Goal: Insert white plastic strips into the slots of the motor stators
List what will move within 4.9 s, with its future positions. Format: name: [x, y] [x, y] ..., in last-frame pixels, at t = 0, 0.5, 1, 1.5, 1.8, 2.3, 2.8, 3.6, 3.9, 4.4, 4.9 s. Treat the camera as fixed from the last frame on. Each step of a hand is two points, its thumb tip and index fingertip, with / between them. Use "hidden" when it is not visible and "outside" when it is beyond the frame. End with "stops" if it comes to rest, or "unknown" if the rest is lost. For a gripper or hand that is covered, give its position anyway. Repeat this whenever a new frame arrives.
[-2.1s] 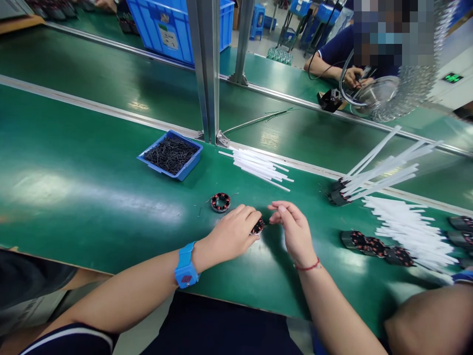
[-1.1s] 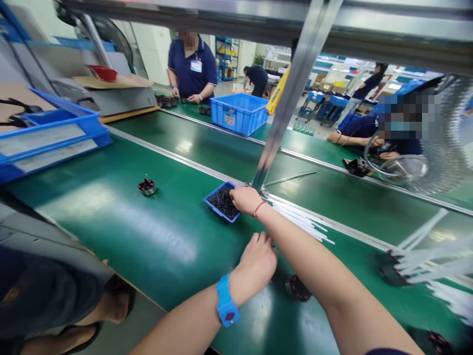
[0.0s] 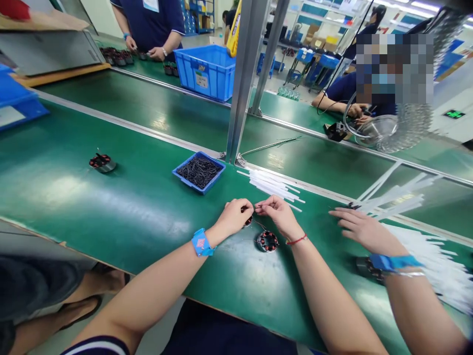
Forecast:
motor stator with copper windings: [248, 217] [247, 217] [247, 218] [244, 217] [245, 217] [244, 218] [252, 215] [253, 213] [260, 219] [260, 220] [255, 219]
left hand: [251, 209]/[253, 214] [251, 209]/[253, 214] [251, 209]/[252, 213] [253, 208]/[251, 211] [254, 209]/[250, 211] [254, 210]/[245, 208] [260, 222]/[252, 213] [258, 221]/[260, 205] [262, 228]/[271, 212] [261, 226]/[264, 213] [247, 222]/[264, 214]
right hand: [260, 206]/[264, 206] [260, 207]/[263, 207] [256, 208]/[253, 209] [254, 208]/[253, 209] [255, 207]/[254, 209] [256, 208]/[258, 212] [254, 207]/[258, 211] [265, 208]/[260, 208] [269, 216]/[268, 211] [263, 211]/[264, 212] [278, 200]/[274, 197]

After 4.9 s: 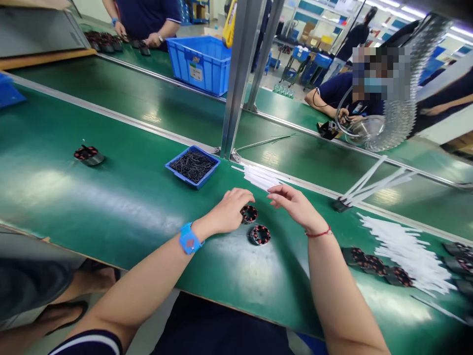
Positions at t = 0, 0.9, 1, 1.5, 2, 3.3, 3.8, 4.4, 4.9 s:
motor stator with copper windings: [259, 236] [260, 212] [264, 213] [256, 251] [249, 254] [244, 251] [240, 259] stops
white plastic strip: hidden [303, 233] [282, 221] [274, 266] [264, 265] [257, 265] [275, 269] [277, 263] [267, 272]
white plastic strip: hidden hidden hidden hidden hidden hidden hidden [259, 187] [268, 261]
left hand: [241, 216]/[258, 209] [262, 217]/[260, 218] [263, 219]/[264, 220] [256, 257]/[254, 262] [241, 259]/[249, 257] [241, 262]/[239, 263] [237, 266]/[235, 269] stops
right hand: [272, 195]/[268, 192] [286, 202]/[284, 203] [290, 221]/[287, 221] [284, 270]/[277, 271] [257, 263]/[256, 272] [262, 264]/[251, 253] [263, 190]/[261, 190] [265, 190]/[263, 190] [284, 261]/[273, 261]

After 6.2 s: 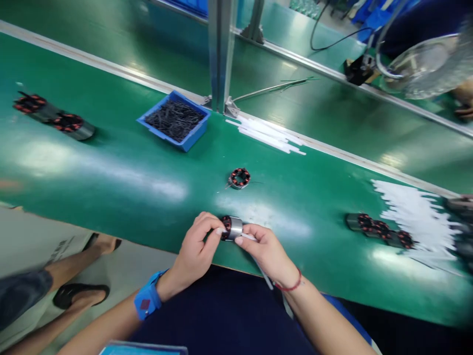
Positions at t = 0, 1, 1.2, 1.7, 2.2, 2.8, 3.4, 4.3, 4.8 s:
motor stator with copper windings: [232, 229] [235, 224] [231, 221] [228, 228] [241, 223] [237, 225] [239, 235] stops
white plastic strip: [266, 278] [260, 262] [252, 256] [251, 267] [267, 258] [257, 264] [251, 273] [251, 273] [255, 275]
white plastic strip: [250, 237] [245, 237] [254, 246] [251, 264] [264, 252] hidden hidden hidden hidden
white plastic strip: hidden hidden hidden [260, 147] [275, 161] [250, 229] [252, 240] [255, 242] [257, 247]
left hand: [219, 228]/[223, 235] [230, 234]/[228, 232] [227, 232]/[226, 230] [222, 235]/[217, 238] [235, 232]/[235, 231] [231, 235]/[233, 225] [228, 234]/[235, 241] [226, 233]/[233, 240] [226, 234]/[232, 244]
right hand: [236, 238]/[239, 240] [246, 240]/[232, 231] [264, 194]/[257, 185] [264, 150]/[261, 147] [279, 167]/[276, 166] [248, 230]/[247, 238] [249, 241]/[251, 251] [246, 246]/[241, 243] [244, 251]/[238, 247]

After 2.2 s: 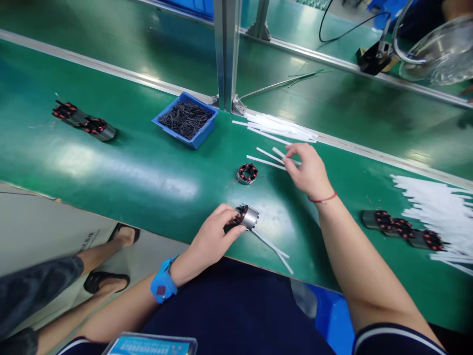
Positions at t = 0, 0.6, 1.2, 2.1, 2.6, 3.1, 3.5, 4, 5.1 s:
motor stator with copper windings: [248, 217] [245, 219] [247, 229] [248, 228] [248, 231] [245, 227] [241, 225] [244, 225] [238, 231]
white plastic strip: [275, 250] [265, 257] [258, 265] [258, 264] [263, 266] hidden hidden hidden hidden
white plastic strip: [282, 156] [258, 223] [260, 233] [263, 236] [265, 240] [261, 237] [255, 240] [255, 239] hidden
white plastic strip: [269, 163] [269, 163] [269, 163] [269, 163] [269, 163] [269, 163] [269, 163] [269, 163] [258, 238]
left hand: [243, 225]/[243, 224] [239, 229]/[241, 219] [236, 227]/[243, 234] [234, 226]/[241, 233] [234, 227]/[240, 236] [235, 228]/[239, 235] [239, 234]/[239, 231] [243, 235]/[239, 234] [230, 240]/[233, 231]
right hand: [286, 162]/[284, 161] [256, 224]/[255, 232] [257, 234]/[259, 245] [254, 239]/[249, 237] [251, 244]/[246, 240] [248, 240]/[248, 242] [247, 243]/[245, 238] [258, 244]/[246, 237] [262, 239]/[253, 241]

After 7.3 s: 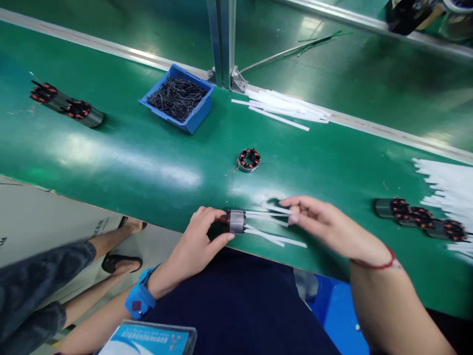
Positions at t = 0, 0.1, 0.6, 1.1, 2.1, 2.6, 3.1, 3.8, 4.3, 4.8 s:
motor stator with copper windings: [235, 221] [235, 221] [236, 221] [237, 224] [242, 214] [241, 218] [242, 219] [246, 220] [247, 222] [251, 217]
white plastic strip: [266, 237] [265, 234] hidden hidden hidden [274, 254] [278, 250] hidden hidden hidden
white plastic strip: [279, 209] [277, 223] [258, 223] [254, 229] [263, 219] hidden hidden hidden hidden hidden
white plastic strip: [279, 118] [279, 118] [279, 118] [279, 118] [279, 118] [279, 118] [282, 143] [264, 227] [265, 231] [268, 230]
left hand: [229, 231]/[228, 219] [229, 232]/[227, 218] [230, 232]/[228, 220] [221, 230]/[233, 228] [237, 225]/[237, 219] [237, 230]/[235, 226] [231, 231]/[238, 222] [234, 227]/[241, 218] [234, 224]/[239, 229] [244, 229]/[244, 225]
right hand: [291, 211]/[281, 207] [280, 227]/[271, 229] [270, 224]/[266, 225] [248, 239]/[247, 238] [252, 229]/[240, 226] [290, 183]/[274, 176] [280, 139]/[276, 140] [266, 227]/[258, 229] [252, 232]/[253, 233] [256, 230]/[257, 232]

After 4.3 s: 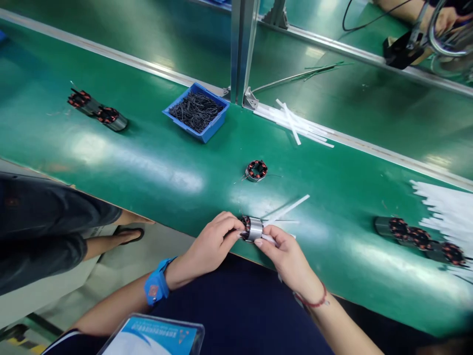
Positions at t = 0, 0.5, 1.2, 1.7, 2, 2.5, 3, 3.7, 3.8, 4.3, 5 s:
motor stator with copper windings: [252, 229] [255, 225] [243, 206] [317, 222] [333, 221] [375, 218] stops
motor stator with copper windings: [112, 119] [112, 119] [112, 119] [112, 119] [108, 119] [171, 164] [224, 182] [210, 210] stops
small blue tray of black sleeves: [197, 111] [197, 111] [197, 111] [197, 111] [197, 111] [197, 111] [197, 111] [197, 111] [197, 111] [195, 112] [225, 119]
left hand: [240, 230]/[244, 235] [250, 235]/[249, 231] [241, 208]/[244, 210] [238, 192]/[232, 164] [125, 124]/[101, 105] [176, 170]/[173, 165] [229, 187]/[229, 182] [207, 198]/[212, 193] [212, 199]/[217, 194] [177, 129]/[188, 112] [219, 160]/[224, 151]
right hand: [256, 239]/[257, 240] [260, 237]/[260, 240] [326, 240]/[318, 214] [307, 227]/[312, 220] unknown

